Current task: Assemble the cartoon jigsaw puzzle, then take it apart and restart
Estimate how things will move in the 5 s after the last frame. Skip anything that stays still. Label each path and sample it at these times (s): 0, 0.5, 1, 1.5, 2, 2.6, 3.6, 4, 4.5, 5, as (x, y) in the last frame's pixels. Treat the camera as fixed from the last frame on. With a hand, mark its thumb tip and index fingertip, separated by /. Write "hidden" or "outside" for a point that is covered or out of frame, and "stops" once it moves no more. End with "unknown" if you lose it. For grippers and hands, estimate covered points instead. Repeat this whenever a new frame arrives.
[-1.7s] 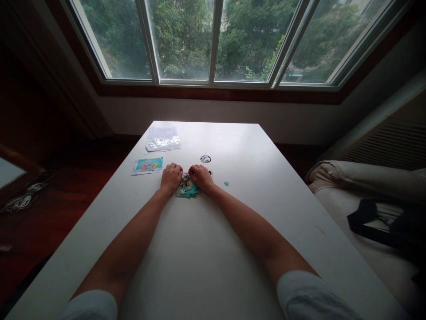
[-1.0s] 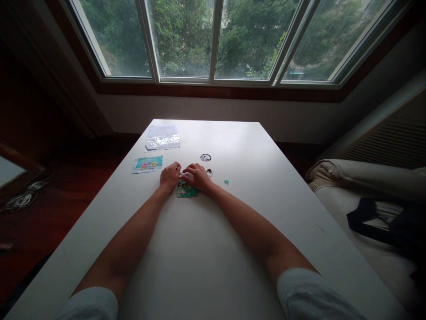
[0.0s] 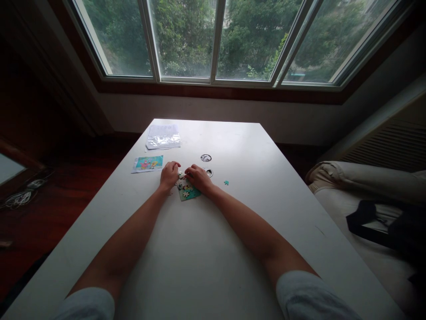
left hand: (176, 166)/(180, 167) (178, 180)/(182, 173) (179, 175)/(180, 174) (175, 173)/(180, 172) (179, 182)/(181, 171) (178, 176)/(178, 175) (175, 188)/(175, 181) (174, 185)/(175, 181) (178, 174)/(178, 174) (183, 175)/(186, 175)
right hand: (186, 176)/(186, 174) (190, 174)/(186, 172) (188, 175)/(186, 175) (186, 176)/(185, 171) (184, 178)/(184, 177) (186, 177)/(185, 171) (190, 172)/(186, 171) (191, 174)/(184, 171) (211, 169)/(210, 169) (227, 186)/(226, 185)

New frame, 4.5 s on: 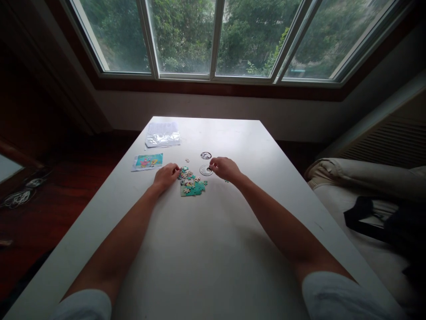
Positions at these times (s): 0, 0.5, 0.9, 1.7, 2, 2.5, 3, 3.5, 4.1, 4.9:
small teal puzzle piece: (227, 182) (227, 183) (212, 179) (196, 175) hidden hidden hidden hidden hidden hidden
left hand: (179, 172)/(178, 172) (184, 173)/(186, 173) (175, 175)/(181, 173) (184, 174)/(181, 175) (181, 172)/(181, 169) (188, 170)/(190, 161) (190, 169)/(192, 165) (187, 169)/(190, 169) (189, 176)/(189, 175) (181, 186)/(188, 186)
right hand: (211, 167)/(211, 167) (228, 184)/(227, 182) (214, 181)/(213, 179) (197, 177)/(196, 175) (206, 180)/(201, 179) (202, 176)/(197, 175) (196, 181)/(194, 175) (193, 179)/(190, 175) (195, 173)/(194, 175) (198, 168)/(200, 173)

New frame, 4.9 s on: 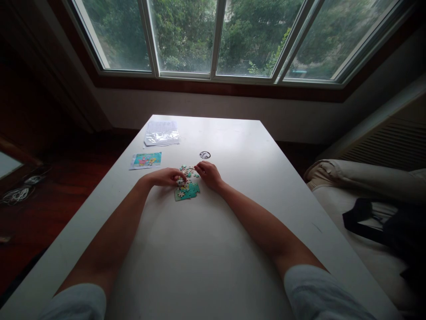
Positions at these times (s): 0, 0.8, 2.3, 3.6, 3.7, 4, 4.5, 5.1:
left hand: (178, 185)/(185, 184) (176, 184)/(181, 182) (181, 173)/(182, 170) (182, 167)/(184, 164) (183, 168)/(184, 164) (182, 168)/(185, 166) (179, 169)/(184, 169) (181, 176)/(183, 169)
right hand: (195, 167)/(197, 172) (195, 167)/(198, 173) (192, 172)/(190, 171) (194, 170)/(192, 168) (194, 170)/(191, 167) (195, 169)/(191, 166) (189, 177)/(189, 173) (194, 171)/(196, 168)

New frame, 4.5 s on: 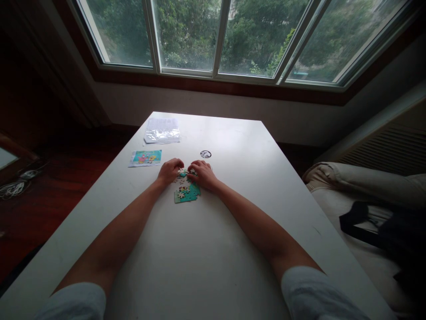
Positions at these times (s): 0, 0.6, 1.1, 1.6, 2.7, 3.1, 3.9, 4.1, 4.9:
teal cartoon jigsaw puzzle: (186, 190) (186, 190) (186, 190) (186, 191) (183, 189) (185, 181) (185, 174) stops
left hand: (178, 167)/(184, 167) (180, 175)/(182, 167) (181, 172)/(183, 170) (179, 168)/(182, 168) (178, 169)/(181, 168) (178, 170)/(180, 173) (182, 166)/(182, 165) (183, 165)/(183, 164) (187, 168)/(183, 166)
right hand: (188, 176)/(189, 171) (194, 170)/(195, 166) (191, 174)/(193, 171) (193, 170)/(188, 168) (189, 191)/(187, 183) (190, 177)/(188, 174) (192, 171)/(190, 168) (192, 170)/(192, 169) (191, 169)/(195, 168)

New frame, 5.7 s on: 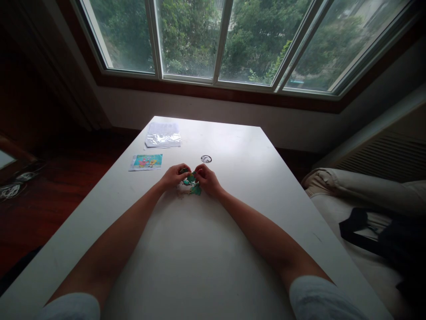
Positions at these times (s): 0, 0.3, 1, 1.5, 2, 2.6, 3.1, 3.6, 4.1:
left hand: (191, 174)/(191, 173) (188, 169)/(186, 169) (191, 172)/(189, 172) (183, 170)/(187, 168) (185, 168)/(185, 163) (182, 169)/(185, 166) (182, 169)/(185, 168) (189, 173)/(191, 172) (191, 174)/(193, 170)

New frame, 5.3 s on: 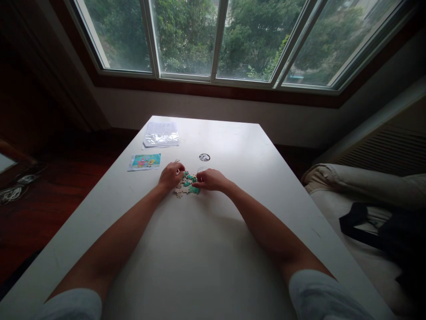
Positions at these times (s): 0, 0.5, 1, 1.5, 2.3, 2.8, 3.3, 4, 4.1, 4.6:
right hand: (194, 186)/(201, 184) (195, 189)/(196, 186) (194, 179)/(196, 177) (194, 176)/(195, 175) (193, 190)/(191, 185) (191, 194)/(189, 187) (192, 190)/(190, 184) (194, 190)/(192, 182) (194, 189)/(191, 181) (192, 175)/(193, 171)

